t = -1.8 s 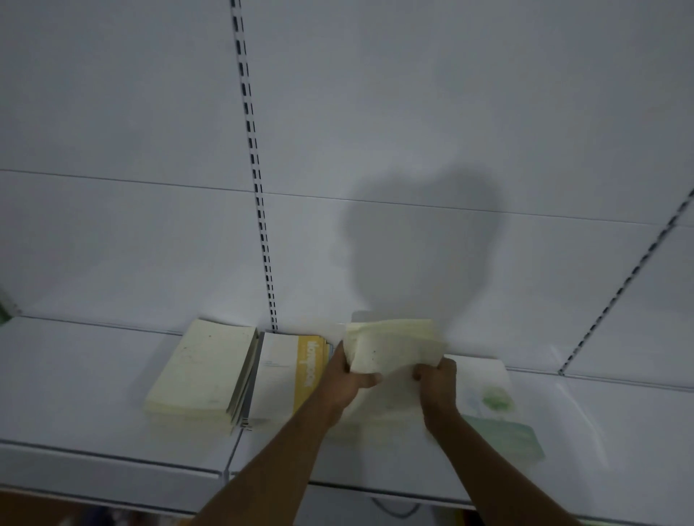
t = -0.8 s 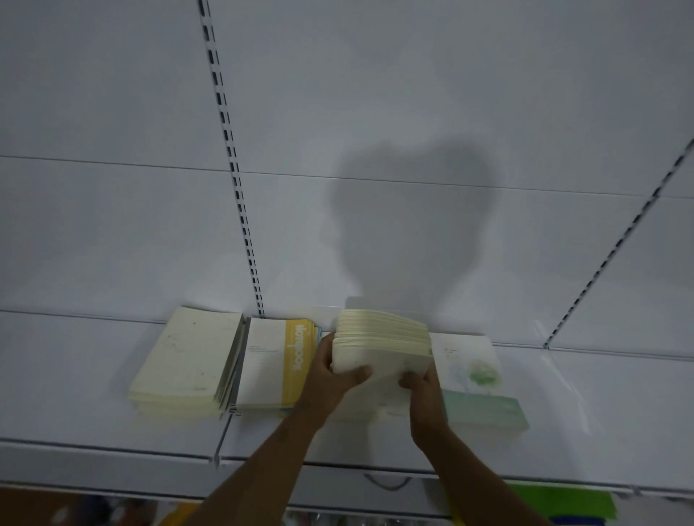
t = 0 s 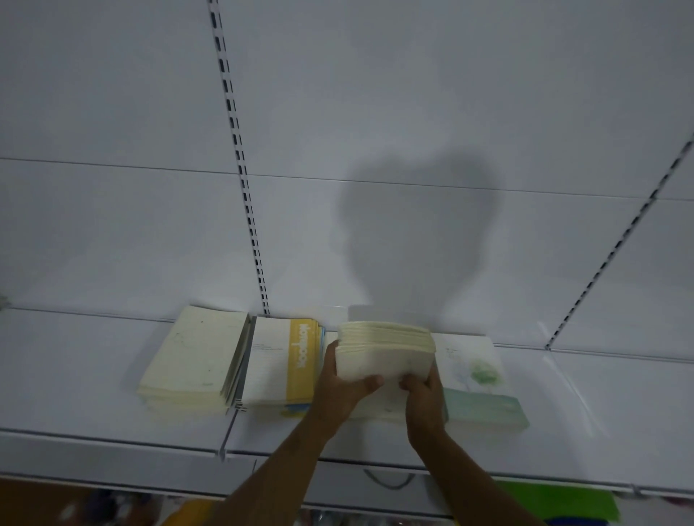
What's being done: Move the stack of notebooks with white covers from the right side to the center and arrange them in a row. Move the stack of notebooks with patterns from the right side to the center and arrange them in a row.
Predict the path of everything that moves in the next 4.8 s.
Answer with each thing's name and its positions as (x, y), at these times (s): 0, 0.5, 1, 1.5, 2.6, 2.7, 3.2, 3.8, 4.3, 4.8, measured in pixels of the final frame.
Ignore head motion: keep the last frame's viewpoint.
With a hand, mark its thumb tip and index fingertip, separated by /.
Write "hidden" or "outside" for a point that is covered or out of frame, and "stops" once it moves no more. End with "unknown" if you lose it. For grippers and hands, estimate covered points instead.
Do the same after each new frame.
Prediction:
stack of cream patterned notebooks: (385, 367) (387, 366) (386, 367) (378, 365) (387, 373) (387, 373) (395, 376) stops
left hand: (384, 379)/(357, 345) (383, 382)/(359, 344) (357, 363)/(345, 342) (347, 362)/(346, 344) (368, 368)/(354, 365) (368, 367)/(353, 365) (333, 351)/(329, 351) (269, 354)/(258, 353) (277, 362)/(271, 367) (283, 372)/(269, 377)
right hand: (400, 383)/(405, 352) (407, 391)/(408, 358) (413, 372)/(406, 353) (413, 370)/(405, 355) (405, 377)/(405, 374) (401, 366)/(409, 367) (353, 357)/(361, 342) (296, 357)/(305, 365) (297, 359)/(304, 370) (304, 360)/(312, 379)

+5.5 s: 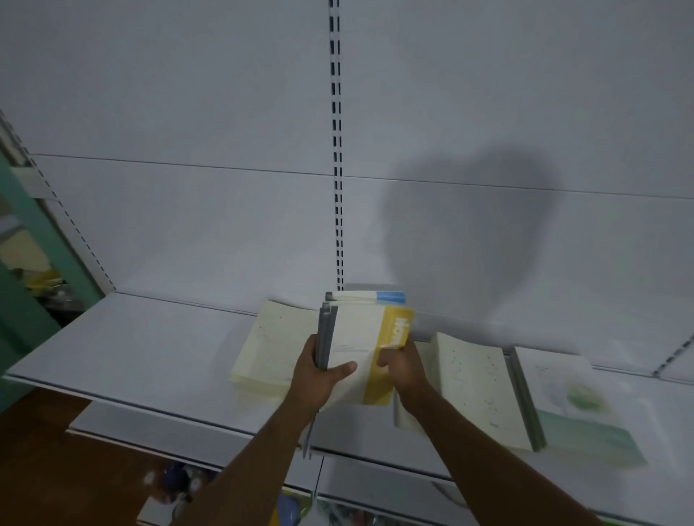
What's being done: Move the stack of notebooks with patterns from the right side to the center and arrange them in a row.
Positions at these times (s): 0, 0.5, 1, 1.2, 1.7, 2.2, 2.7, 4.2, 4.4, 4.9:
stack of white notebooks with yellow stripe: (363, 349) (355, 349) (354, 355) (353, 359) (353, 356) (353, 360) (352, 360) (358, 369) stops
left hand: (356, 367)/(334, 338) (354, 372)/(330, 336) (336, 374)/(334, 337) (333, 374)/(330, 330) (338, 376)/(329, 337) (334, 374)/(322, 324) (337, 371)/(333, 327) (332, 363)/(316, 349) (345, 364)/(324, 343) (422, 358)/(410, 347)
right hand: (377, 362)/(378, 344) (374, 366)/(372, 337) (370, 373)/(369, 350) (367, 378)/(377, 341) (367, 378)/(375, 343) (370, 377)/(383, 333) (370, 377)/(371, 338) (375, 366)/(383, 377) (375, 366)/(384, 377) (454, 350)/(465, 344)

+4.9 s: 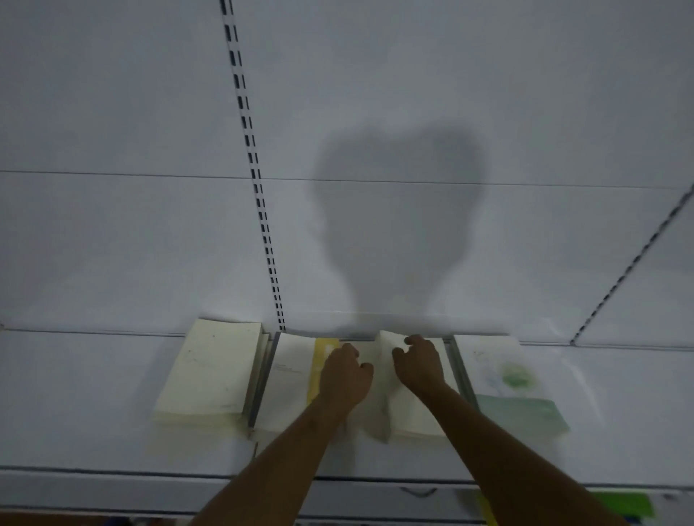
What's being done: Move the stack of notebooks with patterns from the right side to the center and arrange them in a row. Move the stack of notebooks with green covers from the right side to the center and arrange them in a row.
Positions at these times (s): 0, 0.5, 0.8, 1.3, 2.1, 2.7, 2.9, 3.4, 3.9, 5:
stack of cream patterned notebooks: (419, 390) (418, 383) (406, 380) (392, 381) (413, 378) (404, 381) stops
left hand: (366, 362)/(354, 352) (389, 369)/(364, 367) (389, 363)/(358, 362) (387, 370)/(358, 358) (377, 368)/(360, 356) (229, 414)/(201, 413) (139, 485)/(102, 489) outside outside (166, 363)/(162, 372)
right hand: (397, 349)/(407, 341) (428, 373)/(445, 371) (414, 368)/(435, 367) (404, 371)/(411, 376) (392, 367)/(419, 339) (228, 377)/(234, 360) (142, 430)/(151, 405) outside outside (206, 352)/(234, 336)

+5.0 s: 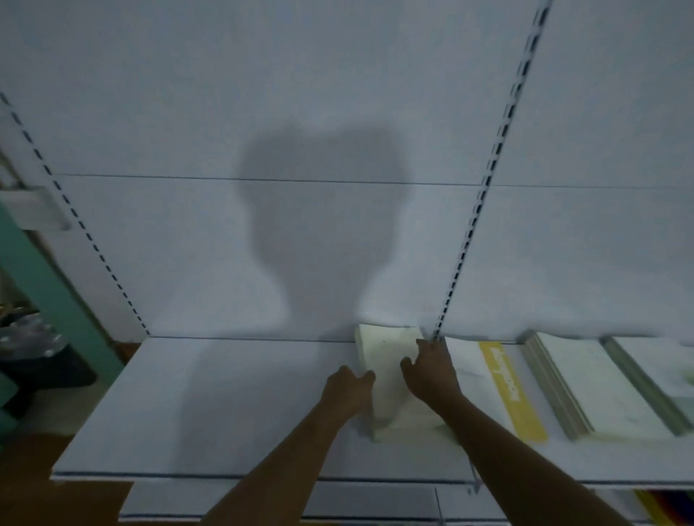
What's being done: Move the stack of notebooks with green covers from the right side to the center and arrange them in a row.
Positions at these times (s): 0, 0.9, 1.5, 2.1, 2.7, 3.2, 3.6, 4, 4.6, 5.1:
stack of cream speckled notebooks: (395, 380) (397, 374) (388, 370) (397, 363) (396, 369) (396, 365) (400, 362) (401, 363) (402, 367) (399, 371)
left hand: (372, 369)/(353, 378) (390, 357)/(381, 373) (387, 381)/(371, 352) (395, 383)/(370, 337) (392, 388)/(364, 335) (390, 385)/(361, 329) (397, 379)/(371, 336) (393, 386)/(369, 334) (395, 385)/(373, 336) (368, 378)/(363, 350)
right hand: (405, 357)/(419, 341) (402, 356)/(425, 357) (419, 323)/(410, 329) (450, 335)/(422, 333) (439, 340)/(415, 341) (439, 336)/(412, 337) (442, 333)/(414, 335) (449, 336)/(420, 340) (424, 377)/(427, 345) (427, 368)/(428, 356)

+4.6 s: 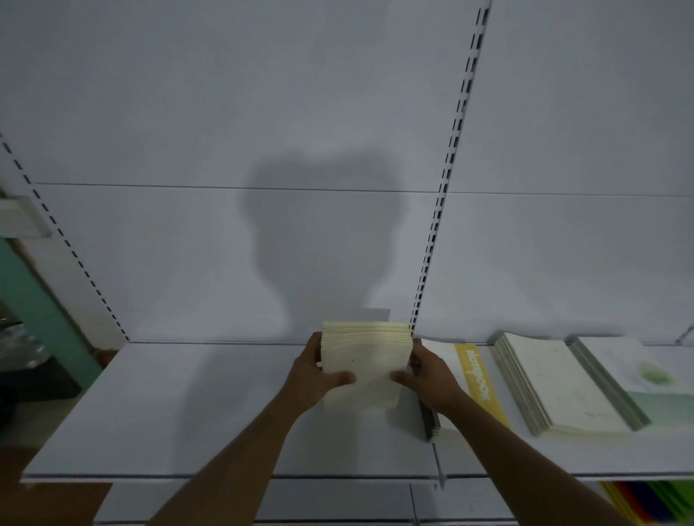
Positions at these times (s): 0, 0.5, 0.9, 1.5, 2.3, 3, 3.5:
stack of cream speckled notebooks: (367, 364) (364, 369) (352, 374) stops
left hand: (358, 381)/(340, 336) (334, 376)/(332, 350) (320, 357)/(327, 376) (326, 360)/(326, 383) (391, 348)/(383, 342) (445, 382)/(414, 358) (446, 389)/(433, 368)
right hand: (389, 374)/(393, 344) (391, 366)/(392, 354) (378, 357)/(380, 367) (378, 362)/(382, 376) (465, 354)/(467, 359) (467, 379)/(477, 367) (468, 380)/(471, 371)

